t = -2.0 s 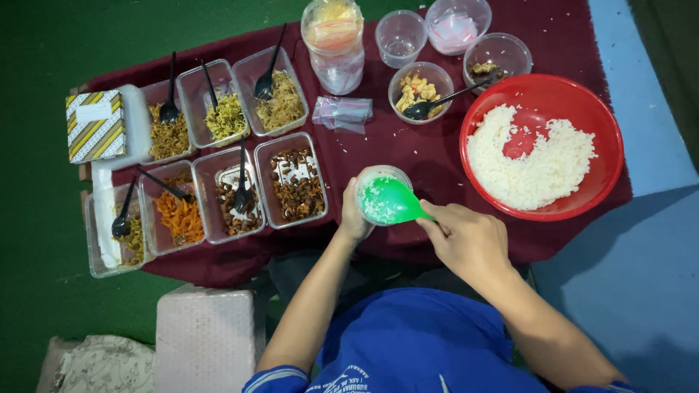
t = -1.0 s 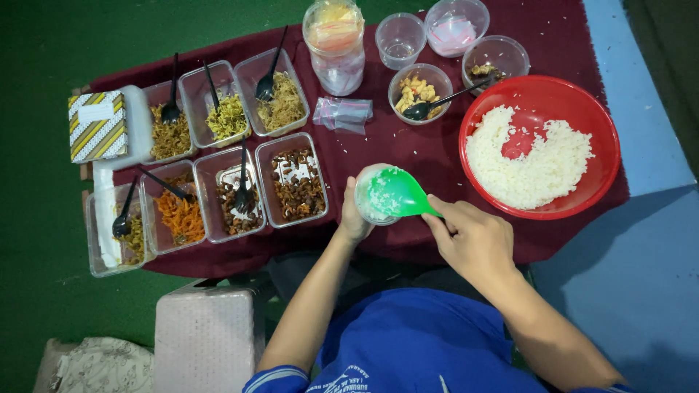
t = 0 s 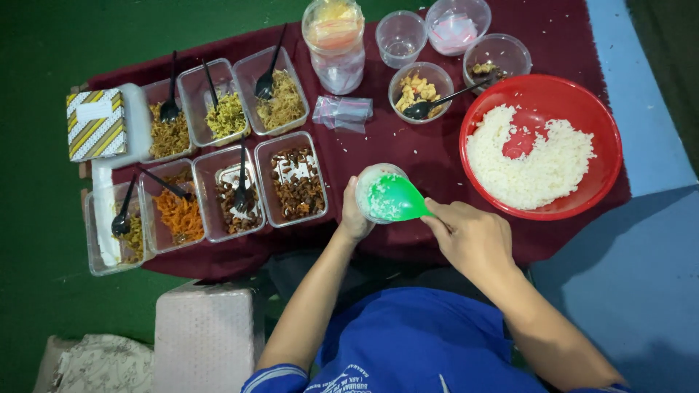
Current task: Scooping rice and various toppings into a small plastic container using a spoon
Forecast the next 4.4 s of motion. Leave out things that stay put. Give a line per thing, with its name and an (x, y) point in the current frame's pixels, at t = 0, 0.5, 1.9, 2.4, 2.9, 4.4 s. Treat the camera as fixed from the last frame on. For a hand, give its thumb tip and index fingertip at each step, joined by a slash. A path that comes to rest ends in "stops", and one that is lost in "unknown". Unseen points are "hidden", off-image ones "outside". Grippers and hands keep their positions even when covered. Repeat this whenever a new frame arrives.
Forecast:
green plastic rice spoon: (403, 199) (406, 192) (388, 194) (392, 193) (400, 196) (397, 198)
right hand: (428, 217)/(425, 206) (430, 213)/(429, 200) (412, 211)/(412, 196) (417, 212)/(416, 196) (424, 213)/(423, 199) (422, 215)/(419, 202)

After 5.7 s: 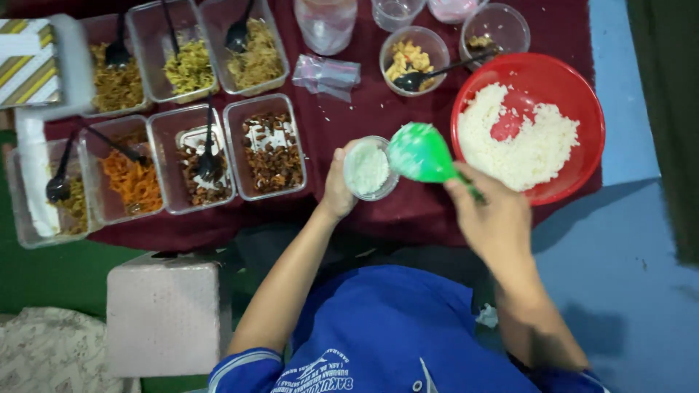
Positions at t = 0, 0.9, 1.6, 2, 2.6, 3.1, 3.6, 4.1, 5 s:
green plastic rice spoon: (428, 157) (509, 119) (557, 117) (536, 128) (519, 135) (537, 117) (515, 121) (398, 153) (402, 159)
right hand: (453, 184)/(454, 166) (515, 156)/(525, 137) (570, 148)/(573, 129) (561, 153)/(552, 163) (546, 148)/(536, 149) (574, 143)/(553, 139) (550, 152)/(536, 143) (428, 185)/(417, 171) (431, 197)/(423, 182)

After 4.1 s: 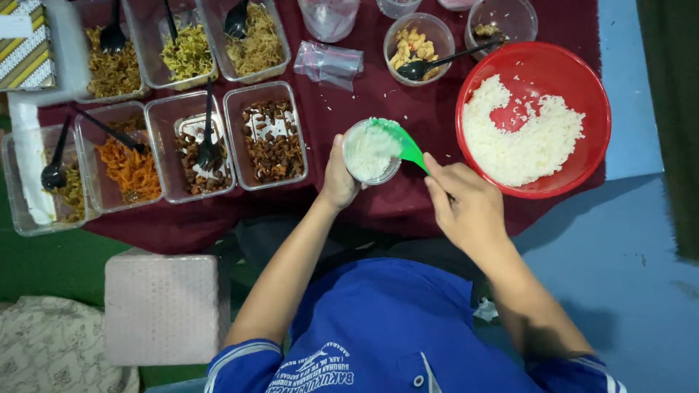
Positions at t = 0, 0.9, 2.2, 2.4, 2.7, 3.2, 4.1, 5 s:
green plastic rice spoon: (402, 143) (406, 149) (407, 157) (409, 157) (417, 144) (385, 159) (389, 165) (397, 168)
right hand: (431, 176)/(421, 162) (434, 188)/(427, 173) (437, 181)/(429, 166) (436, 179)/(428, 165) (442, 176)/(438, 158) (412, 181)/(409, 167) (418, 188)/(413, 170) (420, 191)/(421, 170)

